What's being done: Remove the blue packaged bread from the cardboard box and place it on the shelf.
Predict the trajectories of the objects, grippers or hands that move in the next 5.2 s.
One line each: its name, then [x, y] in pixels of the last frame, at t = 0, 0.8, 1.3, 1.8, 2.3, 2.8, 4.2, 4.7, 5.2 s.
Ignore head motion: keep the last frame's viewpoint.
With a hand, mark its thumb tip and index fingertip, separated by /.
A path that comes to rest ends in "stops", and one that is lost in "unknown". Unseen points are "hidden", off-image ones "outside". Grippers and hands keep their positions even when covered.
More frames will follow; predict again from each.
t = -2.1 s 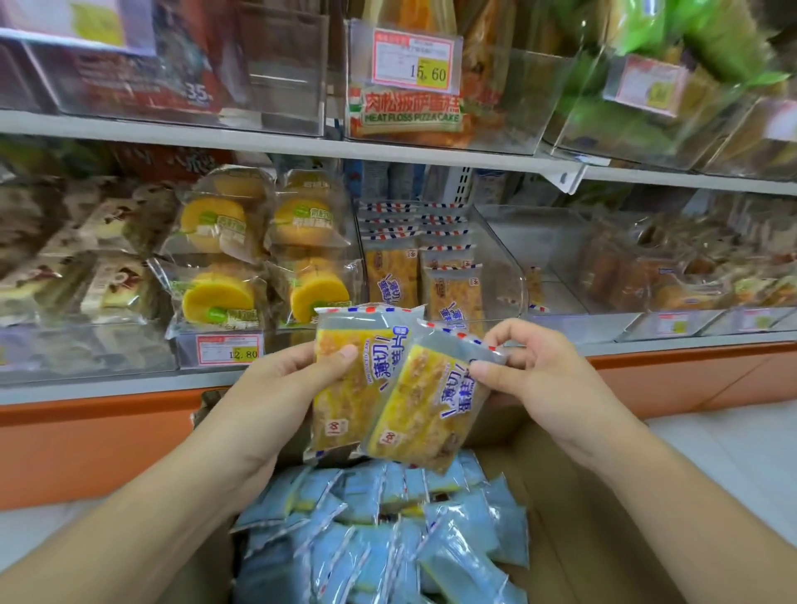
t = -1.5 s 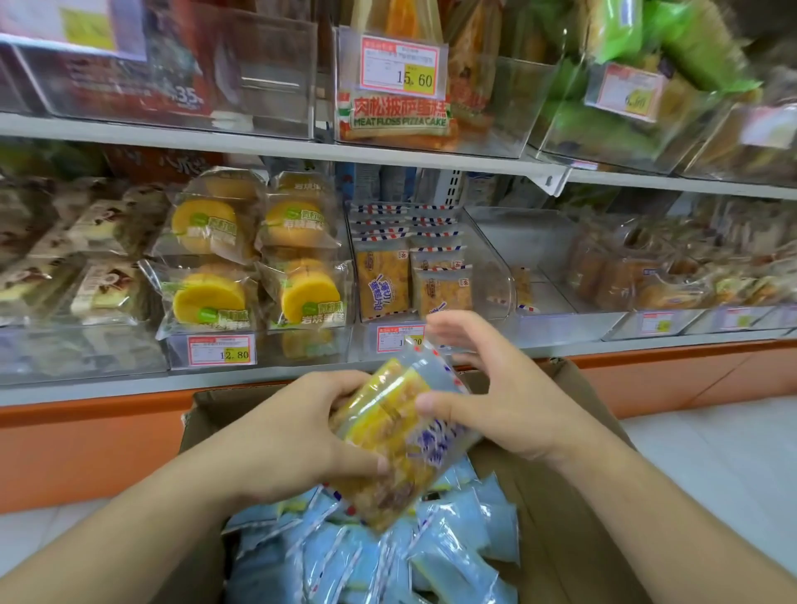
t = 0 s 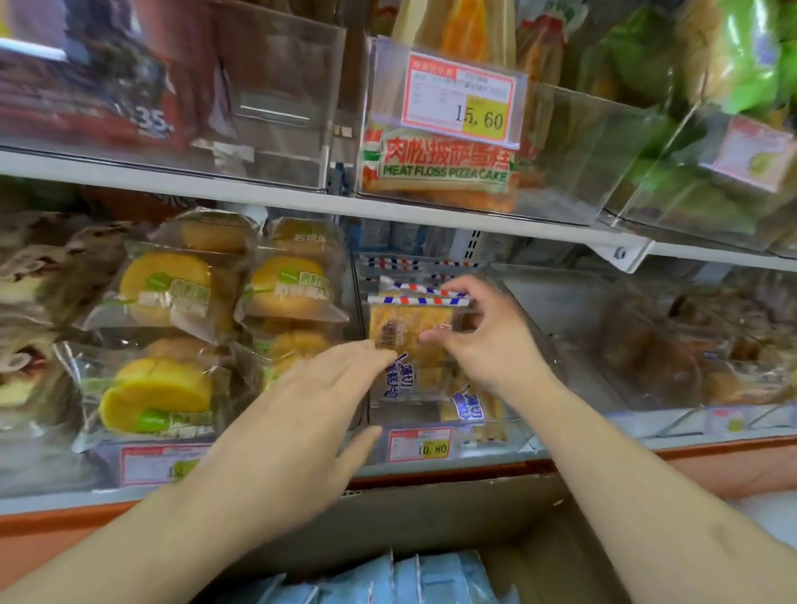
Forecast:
blue-backed cake slice packet 1: [416, 346] [402, 378] [402, 378] [402, 378] [402, 378] [402, 378] [402, 378] [402, 378] hidden
blue-backed cake slice packet 2: [417, 289] [407, 321] [407, 321] hidden hidden hidden hidden hidden hidden
blue-backed cake slice packet 3: hidden hidden outside outside outside outside [411, 578] [449, 505] [409, 423]
blue-backed cake slice packet 4: hidden hidden outside outside outside outside outside outside [444, 518]
left hand: [397, 417]/[406, 320] [386, 454]/[412, 372] outside outside [270, 578]/[271, 594] outside outside outside/[403, 529] [441, 550]/[409, 457]
right hand: [419, 334]/[436, 296] [437, 359]/[451, 304] outside outside outside outside [502, 586]/[546, 558] outside/[539, 526] [496, 583]/[530, 434]

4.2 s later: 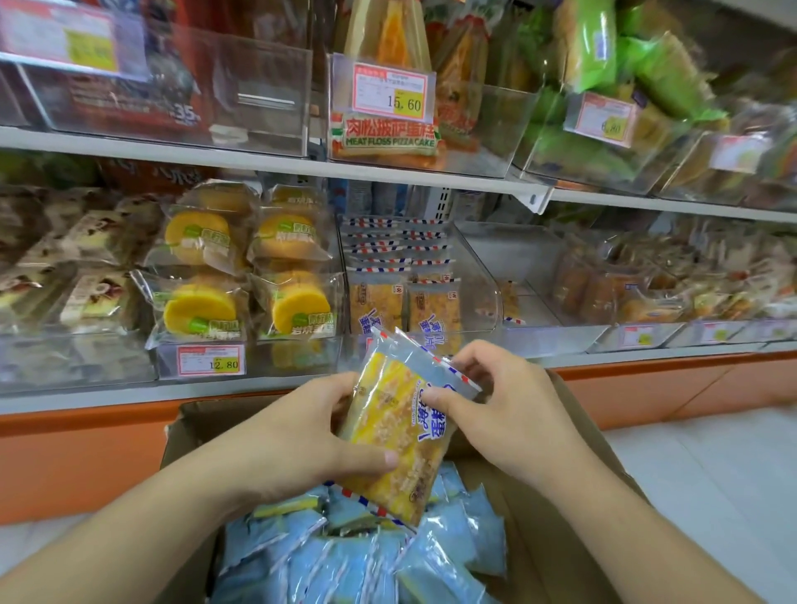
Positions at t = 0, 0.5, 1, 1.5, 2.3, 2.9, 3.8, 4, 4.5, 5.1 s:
blue-backed cake slice packet 3: [371, 392] [389, 343] [368, 306] [389, 225] [388, 274] [388, 274] hidden hidden hidden hidden
blue-backed cake slice packet 4: [405, 430] [395, 406] [392, 362] [397, 274] [386, 315] stops
blue-backed cake slice packet 5: [289, 504] [289, 504] [289, 504] [289, 504] [289, 504] [296, 504] [306, 504] [308, 504] [349, 417] [363, 523]
blue-backed cake slice packet 6: hidden hidden hidden hidden hidden [447, 571] [441, 580] [440, 565] [421, 445] [421, 465]
left hand: [402, 462]/[400, 405] [370, 368]/[360, 350] [383, 362]/[365, 318] [381, 283]/[369, 213] [369, 317]/[376, 268] [376, 490]/[377, 462] [314, 524]/[304, 492] [315, 504]/[309, 497] [346, 381]/[356, 395] [429, 468]/[417, 413]
right hand: [423, 389]/[450, 375] [425, 396]/[444, 355] [414, 379]/[442, 306] [401, 271]/[411, 222] [430, 305]/[434, 250] [442, 491]/[438, 465] [443, 562]/[442, 540] [439, 550]/[437, 526] [437, 417]/[438, 403] [424, 417]/[431, 419]

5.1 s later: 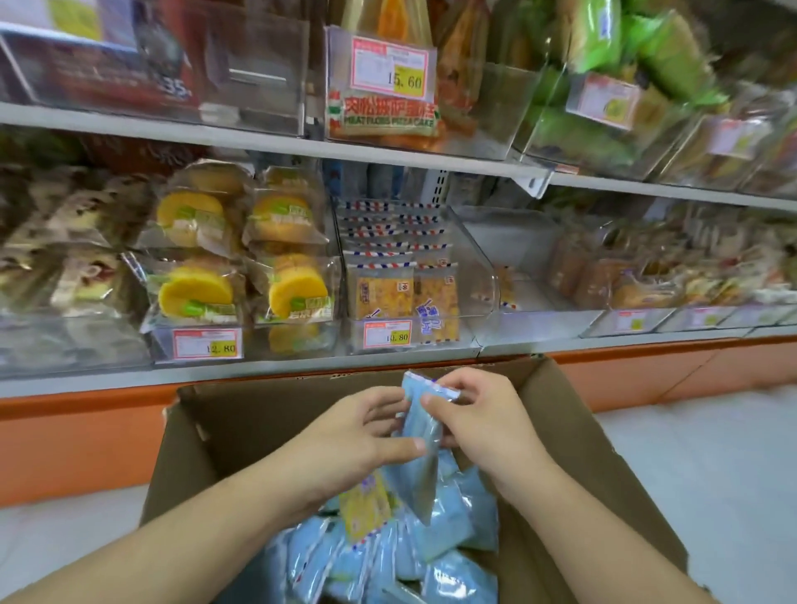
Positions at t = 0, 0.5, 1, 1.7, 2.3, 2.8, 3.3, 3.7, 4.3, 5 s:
blue-backed cake slice packet 5: [364, 502] [342, 484] [334, 481] [418, 456] [389, 431] [421, 338] [409, 263] [407, 274] [400, 284] [425, 289]
blue-backed cake slice packet 6: [421, 446] [306, 459] [274, 476] [283, 398] [352, 386] [373, 304] [408, 214] [401, 229] [394, 258] [390, 284]
left hand: [428, 448]/[416, 395] [318, 454]/[325, 436] [287, 466]/[287, 460] [295, 359]/[313, 360] [384, 427]/[386, 395] [399, 345]/[395, 299] [396, 268]/[388, 223] [397, 280]/[373, 209] [392, 292]/[376, 229] [384, 229]/[389, 219]
right hand: [423, 400]/[429, 401] [421, 440]/[409, 439] [344, 485]/[361, 488] [442, 417]/[435, 413] [394, 370]/[398, 348] [426, 340]/[429, 298] [413, 264]/[426, 232] [408, 280]/[422, 252] [400, 296]/[412, 264] [429, 306]/[428, 268]

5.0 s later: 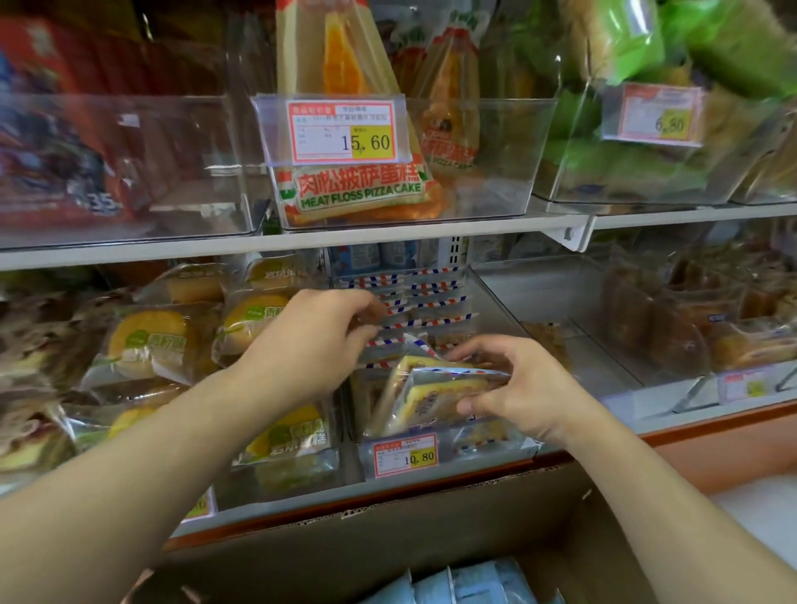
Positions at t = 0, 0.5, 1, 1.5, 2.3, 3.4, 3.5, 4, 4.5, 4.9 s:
blue-backed cake slice packet 5: [442, 401] [463, 399] [434, 399] [425, 400] [501, 347] [553, 347] [549, 348] [492, 341] [476, 368] [479, 384]
blue-backed cake slice packet 6: [401, 386] [424, 381] [400, 382] [393, 378] [396, 397] [403, 402] stops
left hand: [380, 323]/[387, 307] [380, 359]/[381, 357] [356, 335]/[371, 335] [385, 315]/[389, 317] [372, 360]/[392, 340] [462, 355]/[462, 352] [467, 355]/[464, 348] [449, 298]/[471, 292] [490, 337]/[477, 311] [476, 348]/[474, 324]
right hand: [456, 413]/[446, 362] [476, 404]/[468, 359] [444, 402]/[436, 358] [434, 399]/[418, 357] [517, 332]/[529, 308] [581, 339]/[591, 311] [576, 339]/[585, 311] [514, 330]/[527, 310] [489, 344]/[513, 322] [498, 359]/[526, 319]

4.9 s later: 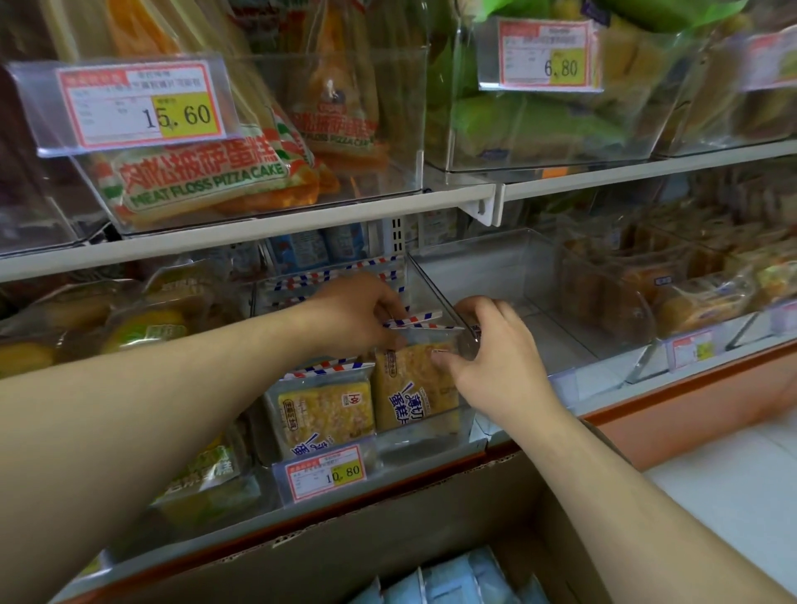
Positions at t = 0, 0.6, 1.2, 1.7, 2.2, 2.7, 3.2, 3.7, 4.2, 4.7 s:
blue-backed cake slice packet 7: hidden outside outside outside outside outside [269, 525] [218, 575] [430, 308] [429, 282]
blue-backed cake slice packet 8: hidden outside outside outside outside outside outside outside [415, 383] [420, 350]
left hand: [405, 342]/[405, 315] [404, 471]/[412, 455] outside outside outside outside outside outside/[223, 524] [399, 409]/[400, 333] [423, 339]/[395, 302]
right hand: [431, 351]/[459, 304] [452, 424]/[465, 372] outside outside outside outside [346, 599]/[369, 519] outside/[389, 517] [434, 405]/[449, 347] [431, 354]/[447, 314]

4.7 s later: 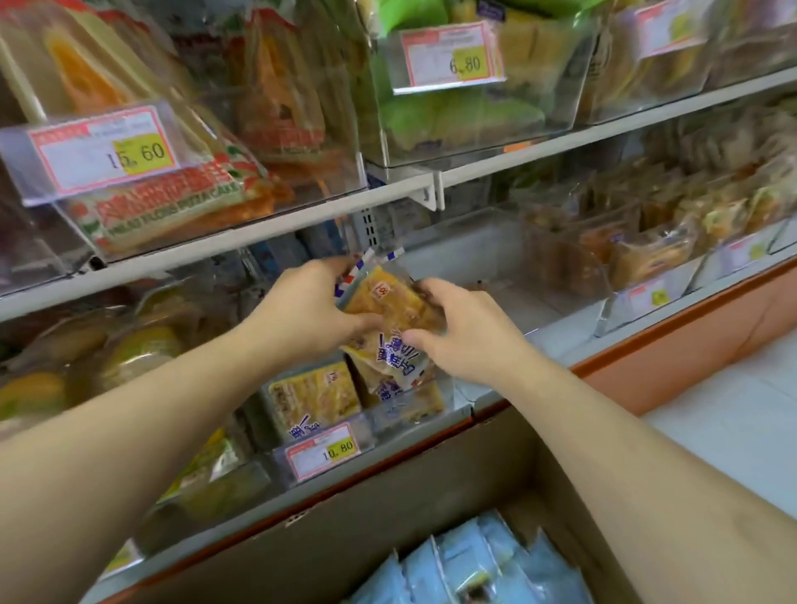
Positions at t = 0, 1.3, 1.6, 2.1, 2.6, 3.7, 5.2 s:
blue-backed cake slice packet 7: [386, 268] [386, 318] [399, 341] [396, 333] [392, 324] [383, 328] [383, 328]
blue-backed cake slice packet 8: [390, 330] [392, 366] [407, 378] [403, 373] [395, 380] [393, 374] [386, 403]
left hand: [389, 320]/[362, 291] [404, 369]/[384, 315] [386, 295]/[380, 314] [379, 316]/[376, 313] [390, 322]/[382, 331] [350, 288]/[358, 299] [323, 505]/[325, 457]
right hand: [401, 333]/[414, 296] [405, 347]/[412, 290] [432, 366]/[418, 318] [417, 355]/[418, 315] [404, 348]/[402, 292] [404, 342]/[401, 279] [409, 436]/[395, 381]

